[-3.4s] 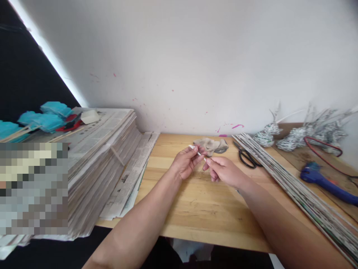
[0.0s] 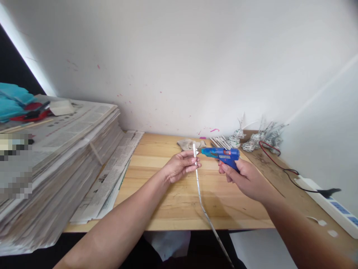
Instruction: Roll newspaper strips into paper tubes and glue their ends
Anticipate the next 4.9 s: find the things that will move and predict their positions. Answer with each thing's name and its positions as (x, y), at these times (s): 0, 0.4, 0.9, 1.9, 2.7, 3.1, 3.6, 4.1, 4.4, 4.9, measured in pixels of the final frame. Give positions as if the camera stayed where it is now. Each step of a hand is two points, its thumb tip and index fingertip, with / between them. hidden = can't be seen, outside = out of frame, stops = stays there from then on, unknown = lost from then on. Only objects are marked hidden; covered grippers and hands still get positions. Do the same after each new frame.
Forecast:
rolled newspaper tube: (202, 205) (202, 205) (201, 206) (200, 206) (201, 208) (205, 208) (208, 206) (204, 194) (203, 191) (207, 193)
blue hot glue gun: (224, 155) (223, 157) (223, 159) (222, 161) (257, 163) (267, 170) (264, 170) (270, 172) stops
left hand: (197, 161)/(198, 154) (197, 160)/(198, 154) (197, 160)/(198, 154) (197, 161)/(198, 155) (195, 160)/(196, 153) (194, 159)/(194, 152) (193, 156)/(193, 150) (188, 150)/(187, 145) (187, 149)/(187, 146) (188, 150)/(185, 149)
right hand: (223, 166)/(224, 171) (222, 169)/(223, 173) (223, 169)/(222, 169) (219, 171)/(215, 169) (261, 167)/(255, 158) (272, 173)/(270, 166) (261, 169)/(261, 166) (184, 159)/(186, 167) (187, 157)/(186, 168) (189, 156)/(188, 167)

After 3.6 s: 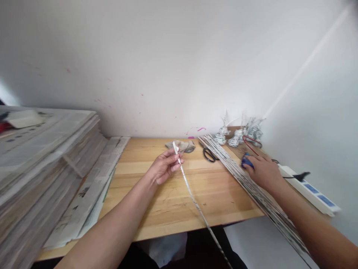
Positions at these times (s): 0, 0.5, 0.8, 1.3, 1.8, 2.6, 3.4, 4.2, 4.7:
rolled newspaper tube: (196, 205) (192, 194) (191, 191) (195, 192) (199, 191) (200, 194) (201, 194) (198, 193) (195, 196)
left hand: (179, 157)/(179, 150) (174, 151)/(173, 146) (173, 151)/(173, 147) (174, 152)/(172, 150) (173, 151)/(173, 149) (172, 150)/(170, 151) (169, 146)/(172, 149) (176, 154)/(177, 149) (179, 155)/(177, 151)
right hand: (244, 162)/(245, 159) (171, 161)/(173, 168) (173, 158)/(174, 169) (176, 157)/(176, 168) (179, 158)/(180, 167) (178, 160)/(178, 169) (179, 160)/(179, 169) (179, 157)/(178, 167) (179, 156)/(180, 160)

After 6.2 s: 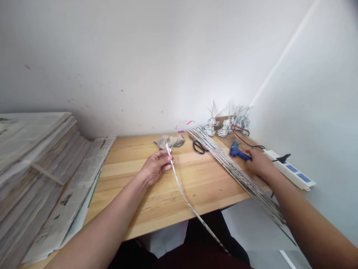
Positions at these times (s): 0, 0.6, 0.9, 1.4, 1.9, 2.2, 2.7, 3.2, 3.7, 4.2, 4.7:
rolled newspaper tube: (186, 201) (184, 199) (182, 201) (179, 203) (176, 204) (174, 204) (174, 203) (182, 202) (181, 199) (182, 195) (177, 196)
blue hot glue gun: (239, 153) (244, 147) (209, 151) (190, 165) (189, 167) (191, 168) (196, 166) (243, 150) (237, 152) (240, 157) (240, 157)
left hand: (172, 158)/(171, 152) (172, 157)/(170, 152) (173, 158)/(172, 152) (174, 159)/(173, 153) (174, 160)/(175, 154) (174, 160)/(176, 153) (173, 159)/(175, 152) (169, 157)/(168, 149) (169, 156)/(167, 149) (167, 155)/(164, 150) (164, 151)/(161, 147)
right hand: (246, 160)/(243, 152) (241, 150)/(243, 143) (214, 158)/(210, 147) (204, 168)/(194, 158) (203, 169)/(192, 161) (205, 170)/(193, 162) (209, 167)/(198, 158) (248, 152)/(243, 144) (248, 158)/(240, 147) (208, 163)/(206, 162) (169, 175)/(170, 185)

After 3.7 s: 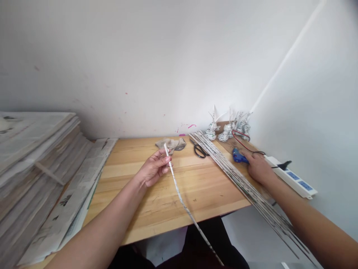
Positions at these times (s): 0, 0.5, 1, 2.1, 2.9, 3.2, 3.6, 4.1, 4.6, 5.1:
rolled newspaper tube: (183, 203) (184, 199) (179, 199) (196, 199) (201, 198) (198, 194) (203, 176) (228, 162) hidden hidden
left hand: (171, 159)/(170, 151) (170, 158)/(167, 153) (167, 154)/(164, 150) (163, 148)/(163, 150) (157, 147)/(158, 148) (153, 144)/(154, 146) (149, 146)/(151, 144) (154, 149)/(155, 145) (150, 149)/(151, 146) (150, 149)/(151, 147)
right hand: (250, 163)/(242, 152) (210, 167)/(208, 166) (172, 177)/(172, 188) (180, 175)/(180, 185) (183, 175)/(181, 182) (189, 183)/(184, 189) (206, 177)/(207, 185) (224, 155)/(223, 152) (125, 199)/(125, 188) outside

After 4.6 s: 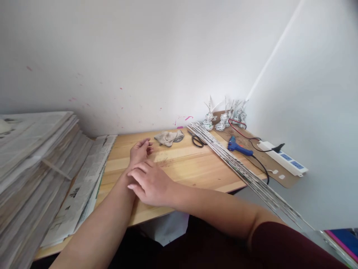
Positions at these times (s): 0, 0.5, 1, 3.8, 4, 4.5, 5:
right hand: (128, 186)/(127, 177) (79, 264)/(92, 245) outside (147, 156)/(142, 149) (154, 151)/(151, 149) (154, 153)/(154, 156) (152, 157)/(152, 160)

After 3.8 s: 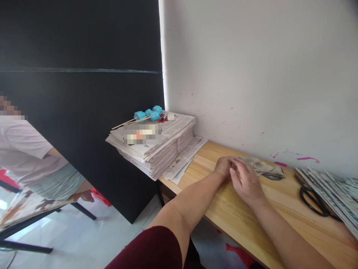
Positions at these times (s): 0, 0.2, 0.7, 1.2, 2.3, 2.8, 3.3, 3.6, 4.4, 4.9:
newspaper strip with blue mark: hidden hidden hidden (194, 162) (224, 176) (230, 173) (232, 171) (235, 165) (227, 177) (228, 172)
newspaper strip: hidden hidden hidden (198, 167) (231, 179) (218, 167) (217, 167) (220, 169) (210, 170) (193, 159)
right hand: (231, 170)/(229, 161) (238, 170)/(236, 166) (236, 172)/(234, 174) (233, 173)/(231, 176) (227, 173)/(228, 175) (232, 173)/(230, 174) (234, 172)/(231, 175) (241, 166)/(240, 172) (231, 175)/(232, 179) (236, 173)/(236, 175)

